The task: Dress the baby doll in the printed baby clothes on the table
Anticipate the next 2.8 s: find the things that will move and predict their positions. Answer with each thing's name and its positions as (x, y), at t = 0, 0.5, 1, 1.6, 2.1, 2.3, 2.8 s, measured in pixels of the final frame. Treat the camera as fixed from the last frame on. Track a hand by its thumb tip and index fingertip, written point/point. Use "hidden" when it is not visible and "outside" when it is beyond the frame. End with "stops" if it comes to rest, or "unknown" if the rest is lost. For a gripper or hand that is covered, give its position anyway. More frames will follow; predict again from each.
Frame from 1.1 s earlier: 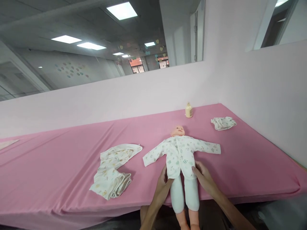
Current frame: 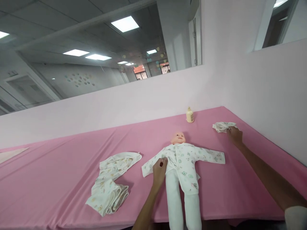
printed baby shirt: (181, 159) (183, 184) stops
printed baby pants: (224, 127) (206, 140) (192, 191) (168, 186) (168, 172) (177, 174) (172, 158)
left hand: (167, 159)/(164, 168) (197, 167)/(189, 149) (185, 172)/(182, 150) (125, 151)/(129, 148) (155, 138)/(155, 137) (164, 149)/(157, 140) (153, 181)/(154, 171)
right hand: (228, 130)/(227, 133) (217, 137)/(209, 136) (199, 178)/(204, 188) (233, 141)/(233, 151) (195, 192)/(188, 175) (179, 222)/(171, 205) (166, 167)/(165, 158)

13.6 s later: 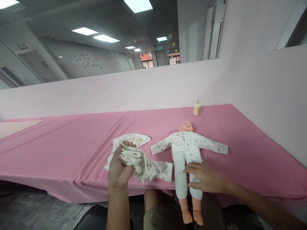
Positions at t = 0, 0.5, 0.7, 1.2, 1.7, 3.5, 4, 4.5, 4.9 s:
printed baby pants: (142, 165) (154, 174) (156, 180) (166, 212) (171, 221) (174, 213) (172, 211) (175, 210) (175, 207)
left hand: (124, 149)/(125, 145) (148, 170)/(150, 163) (151, 179)/(154, 173) (163, 196)/(164, 184) (162, 197)/(167, 185) (166, 193)/(171, 189) (166, 198)/(169, 186) (170, 201)/(173, 187) (170, 201)/(172, 186)
right hand: (190, 185)/(184, 178) (183, 197)/(184, 179) (182, 190)/(180, 185) (180, 178)/(180, 177) (178, 182)/(177, 170) outside/(175, 212) (176, 225)/(175, 222) (180, 207)/(177, 209) (179, 196)/(173, 190)

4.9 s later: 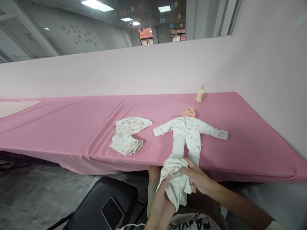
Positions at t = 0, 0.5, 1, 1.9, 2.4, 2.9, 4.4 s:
printed baby pants: (175, 179) (175, 174) (176, 165) (177, 161) (178, 167) (178, 163) (183, 160)
left hand: (171, 174)/(172, 163) (174, 186)/(175, 167) (174, 184)/(173, 182) (174, 179)/(170, 177) (189, 156)/(191, 147) (181, 150)/(184, 150) (179, 137)/(178, 138)
right hand: (179, 171)/(174, 166) (181, 161)/(180, 160) (183, 149)/(181, 147) (189, 160)/(186, 151) (211, 169)/(208, 168) unknown

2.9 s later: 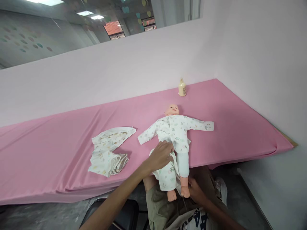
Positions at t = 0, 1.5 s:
left hand: (168, 157)/(171, 155) (162, 144)/(161, 145)

